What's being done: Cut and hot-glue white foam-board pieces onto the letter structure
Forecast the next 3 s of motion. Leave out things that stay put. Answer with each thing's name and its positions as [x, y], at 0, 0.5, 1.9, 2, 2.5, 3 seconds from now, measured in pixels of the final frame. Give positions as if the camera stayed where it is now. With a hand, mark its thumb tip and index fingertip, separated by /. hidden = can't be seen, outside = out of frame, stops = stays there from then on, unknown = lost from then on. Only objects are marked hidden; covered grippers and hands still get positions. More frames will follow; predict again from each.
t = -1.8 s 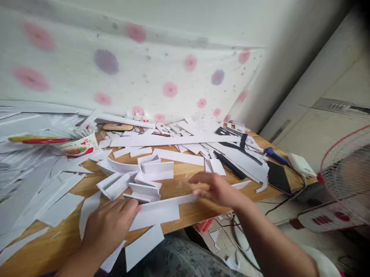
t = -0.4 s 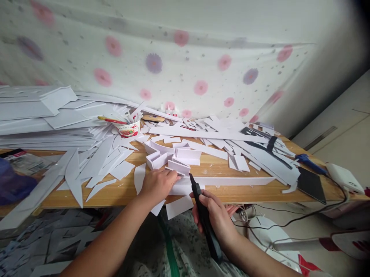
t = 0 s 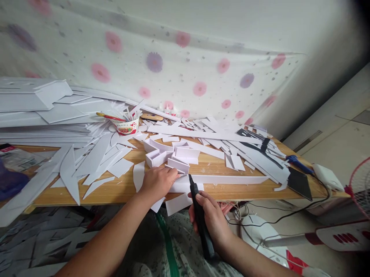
black utility knife: [201, 218] [196, 216] [238, 201] [236, 206] [226, 183] hidden
long white foam-board strip: [219, 179] [219, 180] [262, 148] [258, 149] [220, 133] [229, 163]
left hand: [178, 173]/[171, 178] [178, 178]/[172, 177] [195, 174]/[185, 186] [194, 173]/[184, 185] [174, 164]/[165, 174] [176, 183]/[165, 192]
right hand: [197, 193]/[190, 196] [193, 194]/[189, 200] [225, 198]/[208, 187] [224, 201]/[207, 189] [224, 186]/[221, 178] [219, 191]/[223, 167]

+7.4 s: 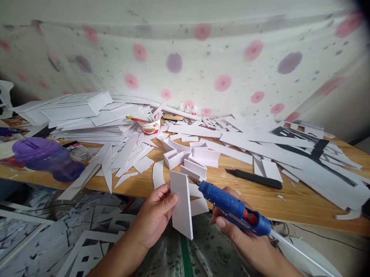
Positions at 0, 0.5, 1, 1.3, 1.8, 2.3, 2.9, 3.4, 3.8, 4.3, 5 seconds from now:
blue hot glue gun: [233, 209] [232, 210] [231, 213] [234, 215] [234, 216] [232, 218] [230, 218] [229, 215] [229, 215] [229, 221] [229, 226]
short white foam-board rectangle: [182, 205] [180, 205] [180, 209] [181, 207] [181, 203] [179, 202] [178, 202] [179, 197] [178, 195] [174, 194] [171, 189]
left hand: [179, 197]/[182, 187] [178, 197]/[182, 188] [178, 198]/[181, 190] [179, 197]/[182, 190] [178, 195]/[181, 187] [177, 193]/[179, 184] [175, 192]/[178, 182] [176, 190]/[178, 181] [175, 188]/[177, 179] [171, 187]/[173, 178] [167, 183]/[169, 174]
right hand: [215, 219]/[216, 221] [214, 220]/[215, 222] [214, 222]/[215, 223] [217, 222]/[220, 226] [217, 224]/[219, 229] [215, 227]/[216, 229] [215, 228]/[215, 230] [214, 223]/[214, 226] [214, 223]/[218, 228] [213, 231]/[217, 234] [213, 237]/[218, 243]

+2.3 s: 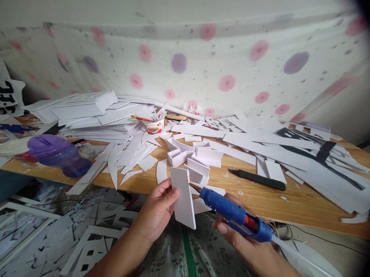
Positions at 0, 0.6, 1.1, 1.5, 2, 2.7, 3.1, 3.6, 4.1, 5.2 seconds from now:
blue hot glue gun: [235, 215] [233, 215] [232, 212] [233, 212] [232, 218] [232, 222] [232, 222] [232, 221] [231, 224] [360, 190]
short white foam-board rectangle: [183, 198] [182, 198] [183, 194] [182, 192] [178, 191] [175, 186] [175, 184] [175, 184] [170, 181] hidden
left hand: [182, 190]/[183, 181] [180, 188]/[182, 179] [180, 186]/[182, 179] [179, 184]/[181, 177] [175, 184]/[177, 175] [172, 179]/[174, 172] [172, 179]/[173, 171] [172, 179]/[173, 170] [167, 176]/[168, 168] unknown
right hand: [219, 223]/[220, 225] [218, 224]/[218, 225] [217, 218]/[218, 222] [217, 219]/[221, 225] [217, 226]/[220, 230] [216, 232]/[221, 238] [217, 233]/[218, 236] [217, 233]/[218, 236] [218, 236]/[220, 239] [344, 200]/[346, 191]

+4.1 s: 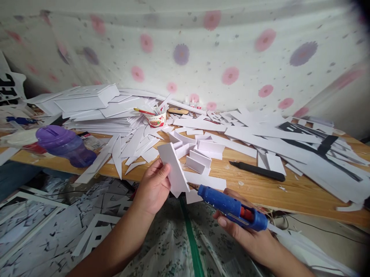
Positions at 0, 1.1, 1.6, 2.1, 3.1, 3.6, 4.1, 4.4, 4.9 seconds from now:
blue hot glue gun: [231, 208] [356, 179] hidden hidden hidden hidden hidden hidden hidden
short white foam-board rectangle: [173, 169] hidden hidden [211, 159] [192, 169] [193, 173] [193, 175] [193, 169] [191, 170]
right hand: [219, 218]/[220, 220] [340, 188]/[343, 180] unknown

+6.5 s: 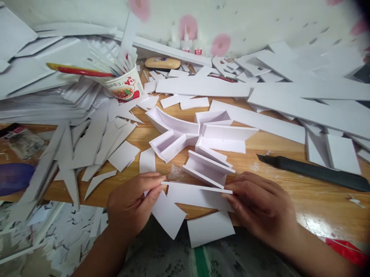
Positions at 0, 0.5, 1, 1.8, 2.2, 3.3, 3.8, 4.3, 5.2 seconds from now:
blue hot glue gun: hidden hidden hidden hidden hidden outside outside hidden [305, 195]
short white foam-board rectangle: [197, 187] [196, 188] [196, 189] [193, 189] [192, 187] hidden [209, 194] [205, 199] [210, 205]
left hand: [159, 183]/[163, 182] [157, 187]/[165, 182] [159, 182]/[166, 182] [151, 190]/[162, 183] [158, 185]/[163, 183] unknown
right hand: [230, 191]/[224, 193] [232, 191]/[225, 194] [229, 192]/[220, 193] [232, 189]/[227, 195] [228, 192]/[223, 192] outside unknown

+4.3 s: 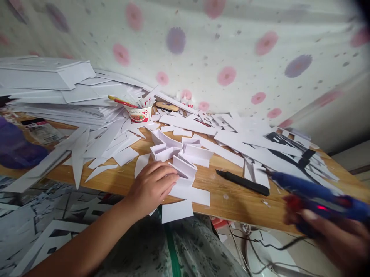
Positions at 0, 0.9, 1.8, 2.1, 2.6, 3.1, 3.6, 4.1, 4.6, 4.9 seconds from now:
blue hot glue gun: [318, 200] [223, 177] [222, 176] [222, 176] [249, 183] [241, 188] [243, 188] [241, 189] [241, 191] [234, 190]
short white foam-board rectangle: [178, 178] [180, 181] [182, 181] [184, 182] [188, 181] [187, 177] [188, 178] stops
left hand: [172, 179]/[180, 179] [172, 175]/[180, 179] [175, 175]/[179, 180] [181, 176]/[183, 179] [184, 177]/[186, 178] stops
right hand: [282, 210]/[275, 202] [223, 190]/[228, 195] [221, 190]/[226, 194] [222, 192]/[224, 193] [244, 197]/[242, 198] [238, 197]/[232, 202] [238, 198]/[232, 202] [237, 199]/[231, 203] [237, 200]/[231, 204] [231, 198]/[228, 206]

